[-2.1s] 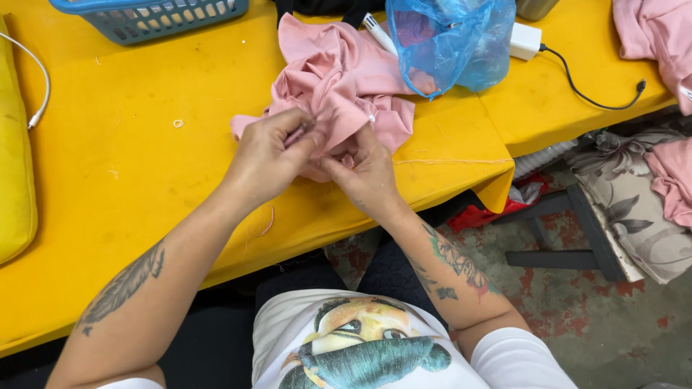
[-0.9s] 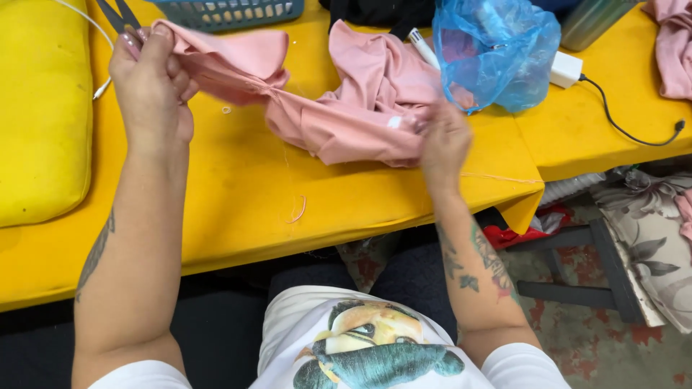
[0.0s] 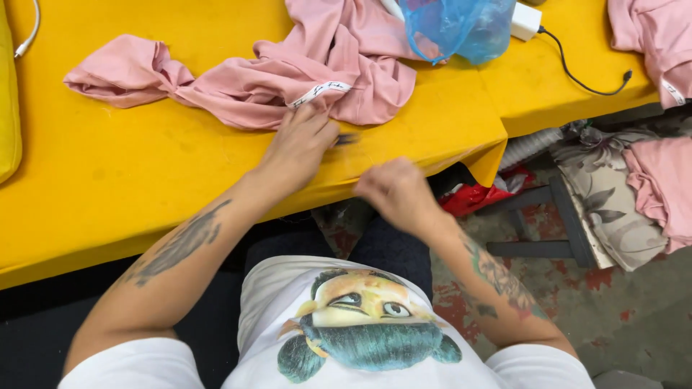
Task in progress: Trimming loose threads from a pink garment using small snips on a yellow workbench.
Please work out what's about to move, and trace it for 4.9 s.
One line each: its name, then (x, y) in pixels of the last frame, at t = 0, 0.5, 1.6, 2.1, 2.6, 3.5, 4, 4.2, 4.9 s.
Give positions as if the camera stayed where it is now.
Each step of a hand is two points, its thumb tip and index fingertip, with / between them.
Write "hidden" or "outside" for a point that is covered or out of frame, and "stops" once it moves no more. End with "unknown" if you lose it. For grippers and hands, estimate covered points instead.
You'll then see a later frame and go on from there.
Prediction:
pink garment: (297, 70) (285, 84) (285, 84) (281, 70) (283, 62) (297, 60) (289, 60) (280, 55) (286, 54)
small thread snips: (341, 139) (58, 228) hidden (175, 66) (201, 79) (242, 100) (122, 94) (176, 106) (215, 111)
tangle of loose pink thread: hidden hidden (75, 298) (175, 241) stops
left hand: (332, 140)/(329, 138) (81, 230)/(90, 222) outside (180, 65)/(186, 82) (107, 138)/(106, 133) (234, 112)/(239, 95) (164, 107)/(159, 109) (199, 117)/(197, 111) (222, 122)/(228, 109)
right hand: (353, 187)/(361, 189) (272, 176)/(284, 179) (192, 266)/(166, 242) (280, 102)/(277, 80) (298, 23)/(296, 34) (310, 31)/(305, 39) (310, 36)/(295, 18) (259, 99)/(262, 78) (257, 88)/(253, 91)

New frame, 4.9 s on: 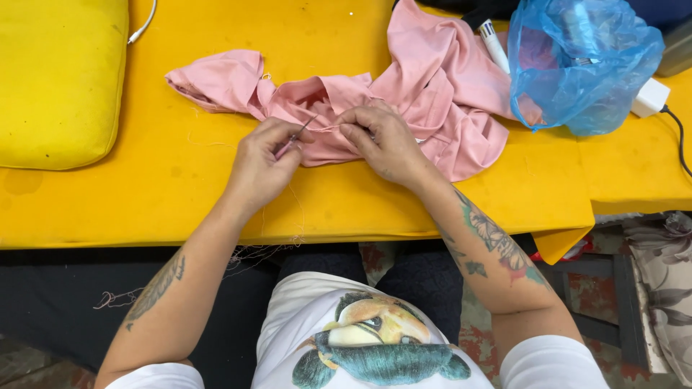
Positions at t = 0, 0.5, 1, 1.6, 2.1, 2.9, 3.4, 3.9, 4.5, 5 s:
pink garment: (384, 103) (392, 103) (393, 101) (393, 108) (403, 105) (389, 115) (377, 122) (379, 130) (405, 115) (400, 114)
small thread snips: (294, 138) (318, 129) (325, 156) (318, 145) (157, 66) (279, 127) hidden hidden (280, 112) (267, 121)
left hand: (298, 150)/(308, 138) (333, 138)/(335, 131) (339, 165)/(342, 147) (297, 156)/(317, 135) (203, 65)/(199, 67) (275, 135)/(271, 124) unknown
right hand: (343, 126)/(338, 129) (350, 134)/(342, 130) (369, 116)/(363, 102) (386, 103)/(390, 87) (393, 100)/(393, 89) (356, 162)/(363, 150) (333, 183)/(342, 143) (279, 173)/(284, 183) (318, 133)/(308, 137) (305, 134)/(302, 132)

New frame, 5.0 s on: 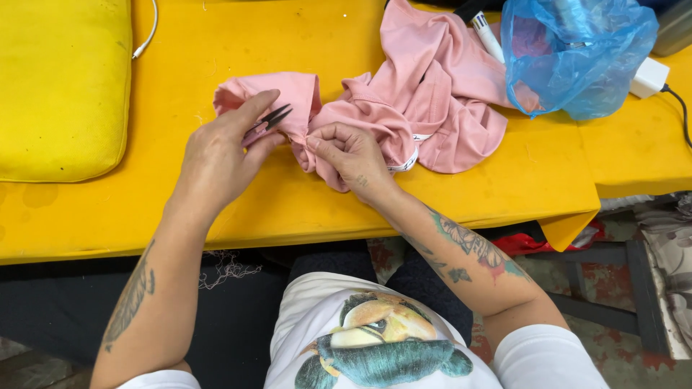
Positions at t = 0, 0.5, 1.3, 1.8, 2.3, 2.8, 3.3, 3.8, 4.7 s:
pink garment: (395, 108) (395, 107) (397, 106) (396, 113) (391, 114) (409, 108) (411, 108) (419, 108) (417, 111)
small thread snips: (267, 123) (280, 164) (225, 97) (268, 173) (315, 221) (319, 150) (327, 144) (337, 129) (356, 158)
left hand: (276, 140)/(281, 102) (282, 176)/(282, 154) (258, 107)/(253, 115) (282, 187)/(287, 179) (299, 208)/(309, 197) (326, 165)/(326, 152) (338, 151)/(343, 137) (353, 141)/(356, 140) (350, 172)/(357, 145)
right hand: (305, 134)/(302, 133) (302, 147)/(298, 145) (301, 159)/(301, 155) (305, 184)/(306, 181) (326, 159)/(323, 154) (345, 147)/(343, 108) (348, 155)/(369, 97) (367, 140)/(364, 138) (370, 145)/(370, 141)

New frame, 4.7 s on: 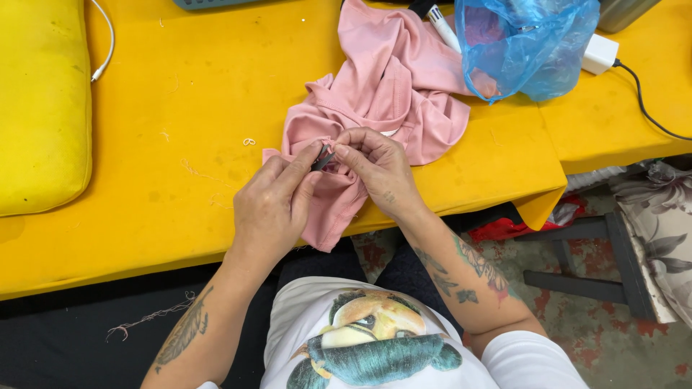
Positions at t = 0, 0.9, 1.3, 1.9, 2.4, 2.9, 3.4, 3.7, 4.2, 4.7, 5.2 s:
small thread snips: (321, 160) (317, 160) (321, 168) stops
left hand: (317, 173)/(321, 147) (309, 167)/(325, 144) (317, 181)/(323, 156) (321, 186)/(322, 165) (316, 186)/(321, 165) (317, 187)/(321, 165) (316, 189)/(322, 167) (317, 189)/(322, 167) (315, 183)/(322, 163) (320, 183)/(327, 159) (315, 185)/(326, 160)
right hand: (336, 146)/(336, 141) (334, 153)/(333, 146) (336, 153)/(335, 148) (340, 152)/(338, 154) (344, 150)/(341, 151) (341, 151)/(338, 152) stops

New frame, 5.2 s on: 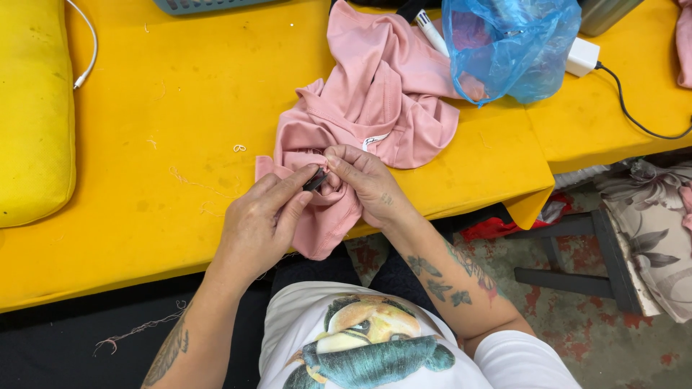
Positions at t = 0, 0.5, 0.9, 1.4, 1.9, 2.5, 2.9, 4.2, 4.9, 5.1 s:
pink garment: (364, 113) (364, 113) (365, 114) (366, 115) (391, 112) (376, 99) stops
small thread snips: (314, 180) (314, 181) (317, 179) (299, 152) (332, 110) (354, 171) (334, 128) (377, 177) (384, 177) (375, 170)
left hand: (307, 193)/(317, 168) (309, 193)/(319, 170) (311, 188)/(321, 167) (323, 164)/(322, 134) (351, 119)/(348, 114) (350, 155)/(352, 147) (351, 144)/(356, 139) (371, 196)/(378, 162) (381, 194)/(383, 175) (371, 181)/(378, 166)
right hand: (329, 157)/(325, 160) (327, 156)/(323, 159) (328, 155)/(323, 162) (339, 155)/(334, 158) (387, 112)/(383, 110) (378, 129)/(368, 133) (369, 143)/(366, 140) (385, 163)/(390, 157) (389, 175)/(397, 171) (392, 168)/(404, 164)

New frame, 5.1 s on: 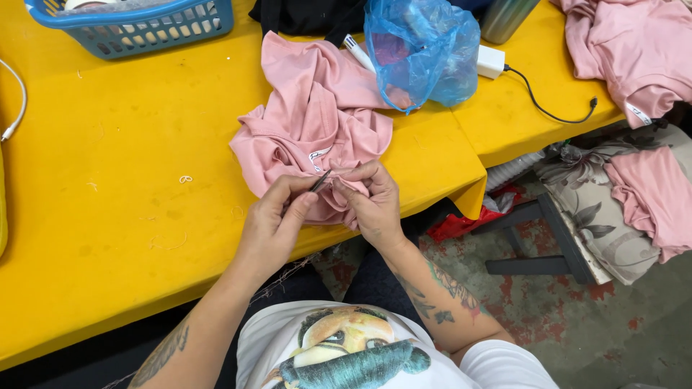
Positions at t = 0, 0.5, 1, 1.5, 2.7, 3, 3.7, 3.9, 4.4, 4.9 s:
small thread snips: (318, 184) (325, 191) (323, 191) (324, 181) (327, 162) (270, 143) (300, 202) (304, 201) (306, 195) (310, 196)
left hand: (315, 195)/(320, 180) (320, 209)/(323, 183) (321, 208)/(323, 182) (313, 193)/(324, 181) (308, 159)/(310, 156) (277, 161)/(284, 151) (302, 216)/(299, 184) (303, 216)/(303, 190) (311, 211)/(311, 182) (312, 209)/(313, 182)
right hand: (338, 181)/(348, 176) (340, 182)/(351, 180) (328, 188)/(335, 184) (332, 180)/(338, 178) (330, 152)/(332, 164) (318, 163)/(311, 163) (316, 188)/(312, 177) (317, 193)/(316, 181) stops

